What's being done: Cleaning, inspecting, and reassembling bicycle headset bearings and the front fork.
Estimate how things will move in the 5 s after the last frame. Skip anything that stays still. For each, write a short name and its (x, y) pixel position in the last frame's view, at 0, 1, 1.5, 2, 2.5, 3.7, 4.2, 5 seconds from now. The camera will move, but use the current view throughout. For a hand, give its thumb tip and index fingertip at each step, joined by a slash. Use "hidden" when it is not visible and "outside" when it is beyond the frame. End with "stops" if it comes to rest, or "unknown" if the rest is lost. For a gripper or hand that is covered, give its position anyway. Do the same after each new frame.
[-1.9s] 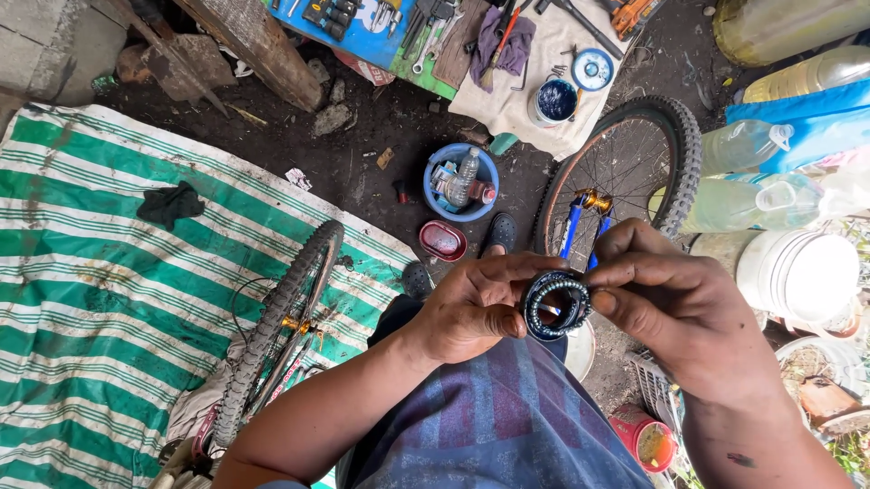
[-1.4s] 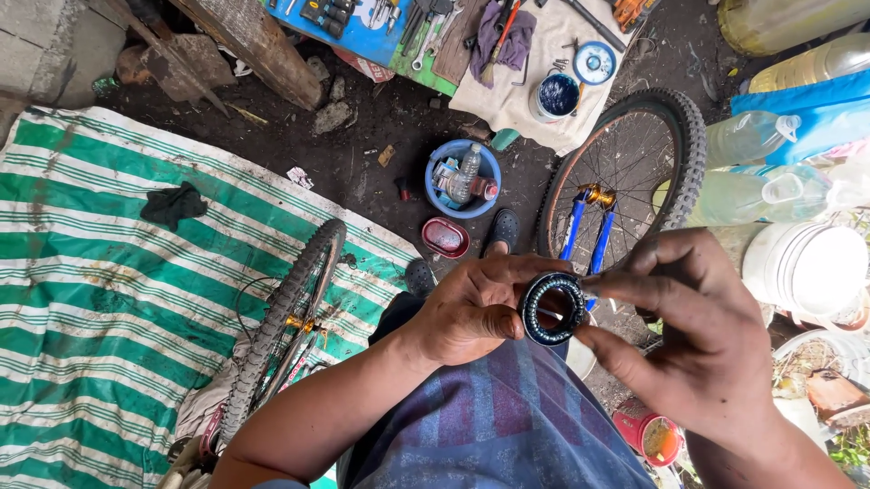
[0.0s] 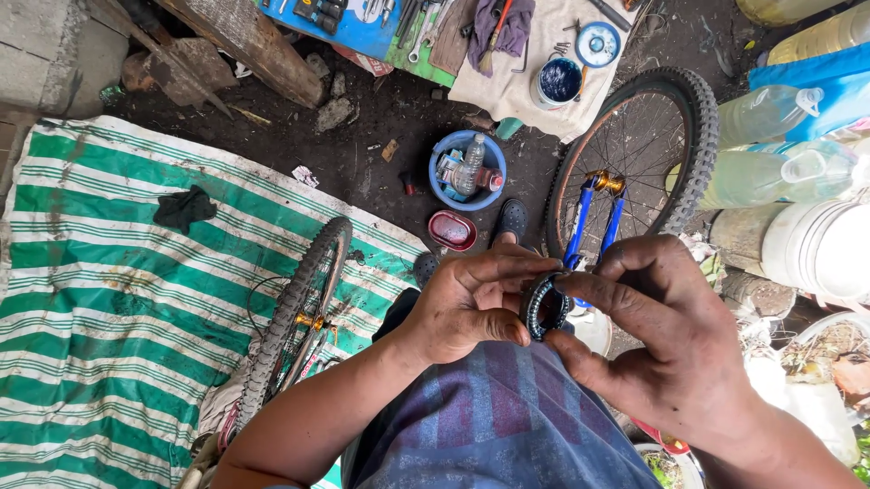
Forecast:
black headset bearing cup with ball bearings: (546, 307) (545, 297) (540, 291) (508, 287) (534, 350) outside outside outside
left hand: (524, 341)/(553, 266) (523, 333)/(544, 257) (506, 318)/(546, 249) (468, 292)/(523, 250) (494, 367)/(552, 309) outside outside outside
right hand: (558, 337)/(562, 281) (561, 323)/(569, 272) (569, 323)/(573, 273) (652, 344)/(647, 280) (679, 445)/(660, 372) outside outside outside

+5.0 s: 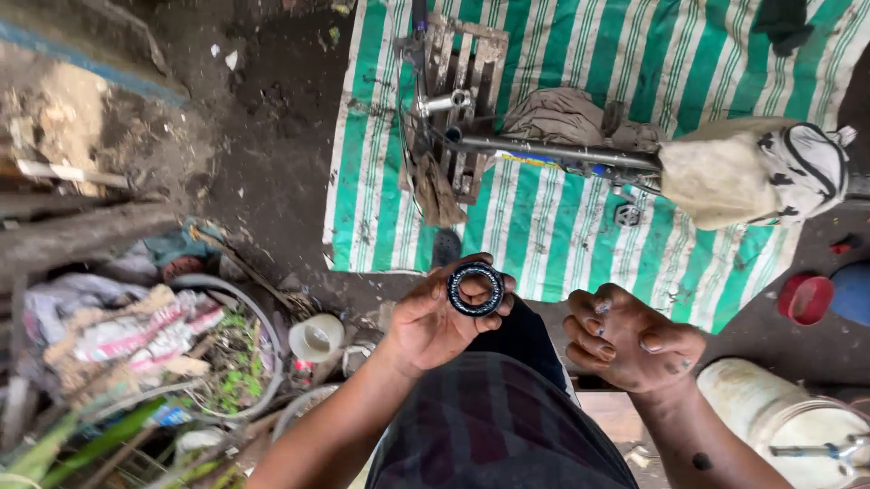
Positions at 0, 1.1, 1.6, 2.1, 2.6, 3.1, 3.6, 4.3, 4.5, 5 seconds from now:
black headset bearing cup with ball bearings: (474, 289) outside (408, 51) (447, 87) (453, 104) (453, 111) (458, 110) (445, 100) (446, 99) (442, 93)
left hand: (445, 290)/(495, 252) outside (396, 36)/(430, 53) (439, 72)/(466, 85) (443, 94)/(467, 96) (443, 105)/(466, 104) (448, 104)/(473, 107) (434, 91)/(462, 98) (435, 89)/(462, 98) (432, 82)/(459, 93)
right hand: (646, 352)/(604, 304) (337, 122)/(365, 83) (366, 143)/(380, 139) (405, 136)/(417, 139) (398, 144)/(411, 143) (396, 147)/(406, 144) (400, 148)/(407, 145) (402, 147)/(408, 146) (401, 147)/(408, 146) (407, 141)/(407, 141)

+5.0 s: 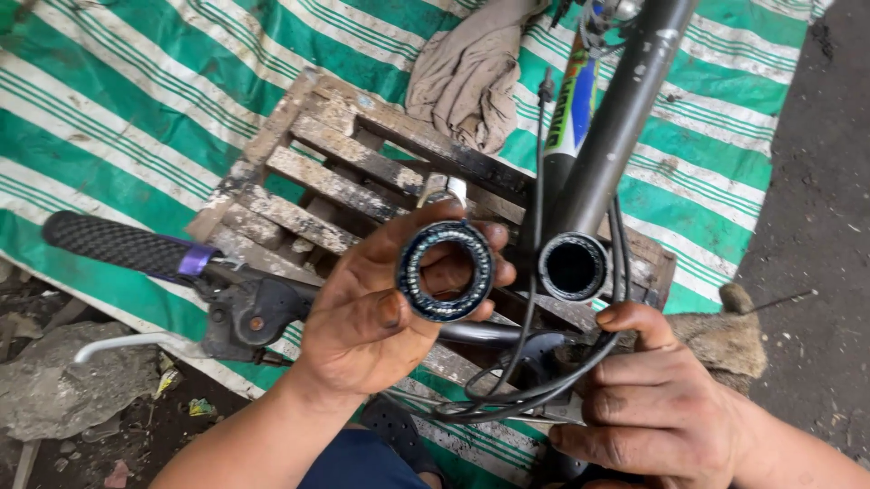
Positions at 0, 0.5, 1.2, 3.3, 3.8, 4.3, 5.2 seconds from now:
black headset bearing cup with ball bearings: (446, 270) (441, 260) (446, 257) hidden (425, 278) (422, 272) (363, 239)
left hand: (402, 297)/(456, 209) (400, 292)/(455, 204) (408, 289)/(461, 201) (375, 273)/(405, 270) (418, 292)/(434, 237) (379, 300)/(422, 209) (323, 280)/(360, 179)
right hand: (595, 472)/(554, 443) (574, 445)/(549, 442) (569, 448)/(554, 443) unknown

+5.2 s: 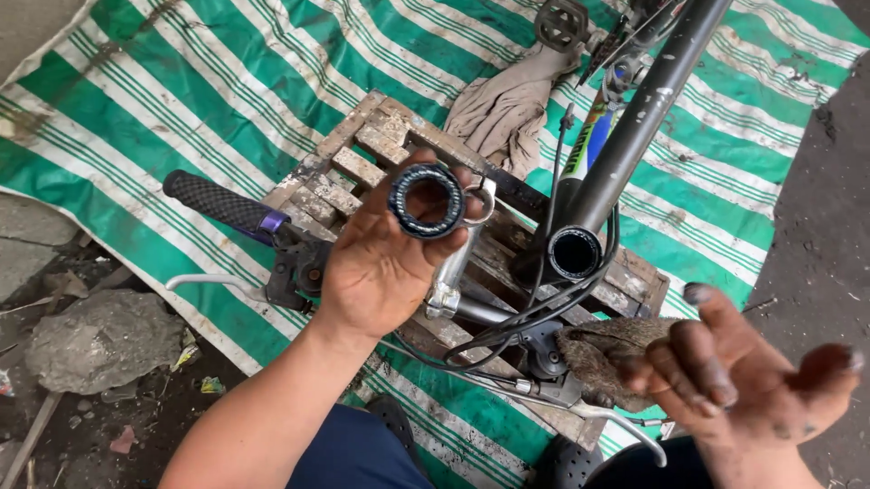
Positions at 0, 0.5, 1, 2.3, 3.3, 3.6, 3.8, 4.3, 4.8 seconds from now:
black headset bearing cup with ball bearings: (427, 201) (422, 202) (391, 212) hidden hidden hidden hidden outside hidden
left hand: (397, 223)/(430, 161) (393, 218)/(425, 164) (357, 219)/(394, 172) unknown
right hand: (847, 359)/(695, 300) outside/(748, 241) outside/(745, 348) unknown

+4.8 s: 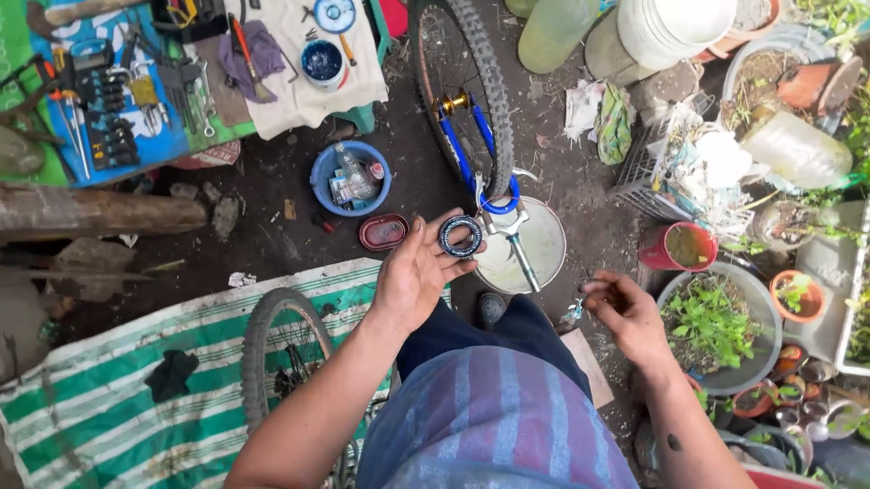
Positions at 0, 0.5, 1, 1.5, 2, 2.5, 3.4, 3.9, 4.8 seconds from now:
black headset bearing cup with ball bearings: (459, 236) (488, 344) (508, 439) outside outside outside outside outside outside
left hand: (415, 219)/(459, 209) (446, 344)/(480, 316) (474, 434)/(509, 410) outside outside outside outside outside outside
right hand: (590, 306)/(594, 276) (652, 306)/(639, 268) (704, 446)/(695, 418) outside outside outside outside outside outside

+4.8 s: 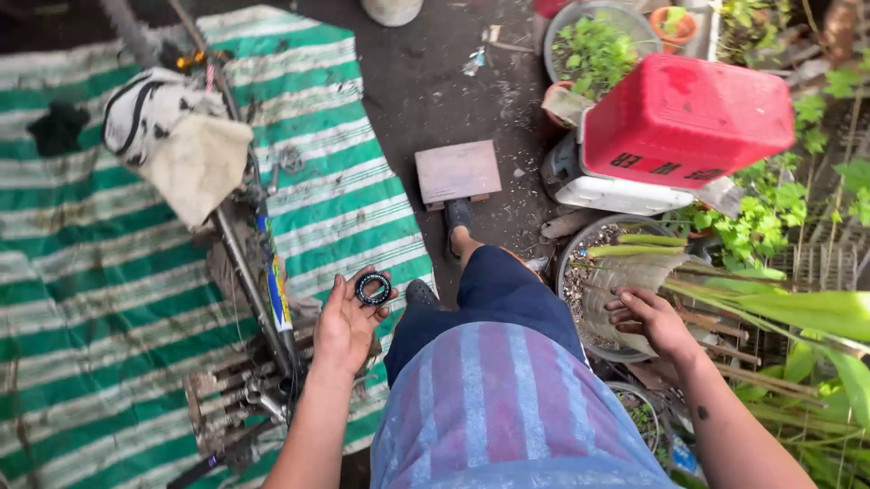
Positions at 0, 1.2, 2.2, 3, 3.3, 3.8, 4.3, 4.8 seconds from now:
black headset bearing cup with ball bearings: (372, 288) (704, 154) (706, 124) (707, 122) (707, 122) (707, 122) hidden hidden
left hand: (338, 276)/(371, 268) (695, 117)/(689, 150) (484, 200)/(474, 214) (497, 195)/(491, 208) (458, 206)/(455, 209) (356, 243)/(367, 245) (302, 81)/(312, 88) (250, 123)/(257, 144)
right hand: (621, 292)/(616, 291) (705, 159)/(752, 103) (698, 124)/(728, 98) (841, 73)/(772, 55) (624, 166)/(617, 163) (573, 232)/(575, 237) (494, 76)/(501, 83) outside

